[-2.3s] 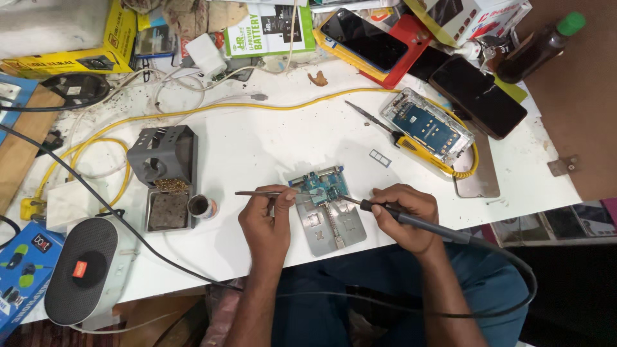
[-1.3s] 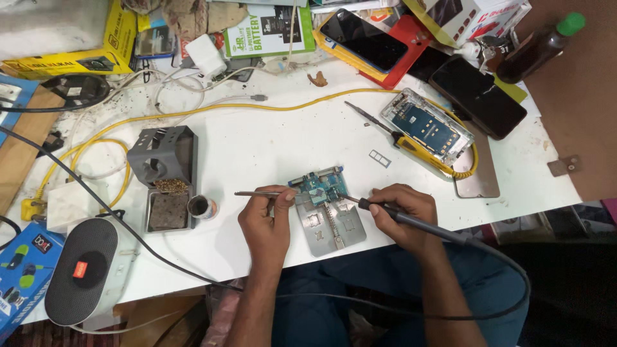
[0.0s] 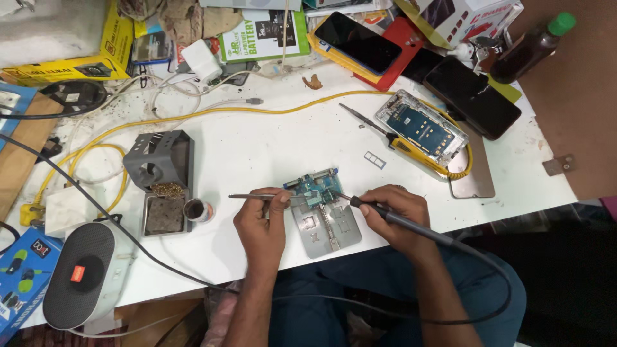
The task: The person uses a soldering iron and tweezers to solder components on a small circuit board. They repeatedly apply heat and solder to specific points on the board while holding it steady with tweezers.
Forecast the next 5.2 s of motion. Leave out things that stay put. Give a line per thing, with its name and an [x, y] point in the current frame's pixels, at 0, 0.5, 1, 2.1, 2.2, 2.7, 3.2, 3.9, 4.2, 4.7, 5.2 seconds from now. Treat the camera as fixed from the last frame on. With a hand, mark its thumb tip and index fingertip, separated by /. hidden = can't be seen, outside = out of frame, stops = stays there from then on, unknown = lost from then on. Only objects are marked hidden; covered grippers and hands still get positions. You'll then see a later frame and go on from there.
grey soldering iron: [391, 217] [390, 216] [453, 196] [361, 267] [362, 270] [395, 253] [409, 200] [407, 210] [404, 214] [399, 216] [395, 217]
metal tweezers: [263, 197] [261, 197] [245, 194] [255, 203] [257, 206] [255, 210] [256, 203] [266, 199] [271, 202] stops
metal holder with small circuit board: [323, 213] [323, 213] [323, 213] [330, 222] [331, 223] [340, 224] [337, 217] stops
left hand: [285, 191]/[284, 192] [282, 191]/[283, 191] [253, 190]/[262, 190] [250, 199]/[268, 202] [251, 200]/[269, 205] [244, 206]/[262, 209] [258, 199]/[271, 201] [285, 198]/[279, 197] [289, 200]/[283, 201] stops
right hand: [362, 208]/[363, 199] [360, 208]/[362, 200] [447, 183]/[442, 173] [335, 265]/[349, 255] [336, 264]/[350, 258] [374, 249]/[381, 241] [384, 198]/[381, 192] [380, 215]/[386, 201] [374, 219]/[383, 211] [370, 222]/[378, 215] [367, 223]/[375, 216]

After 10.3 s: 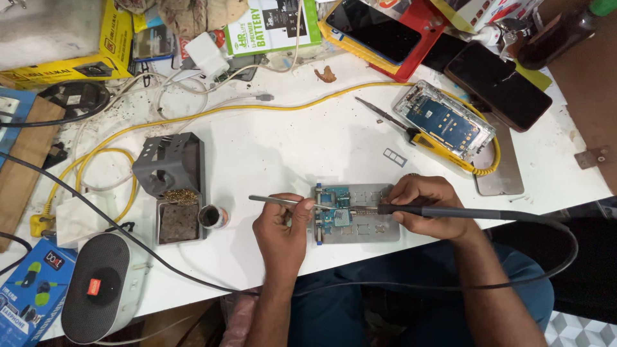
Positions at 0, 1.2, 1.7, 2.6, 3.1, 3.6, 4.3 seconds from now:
grey soldering iron: [426, 211] [421, 208] [423, 208] [420, 210] [416, 210] [420, 209] [444, 195]
right hand: [394, 218]/[402, 211] [391, 213]/[397, 206] [393, 212]/[398, 208] [390, 214]/[394, 209] [386, 214]/[391, 208] [388, 214]/[392, 207] [411, 188]/[413, 180]

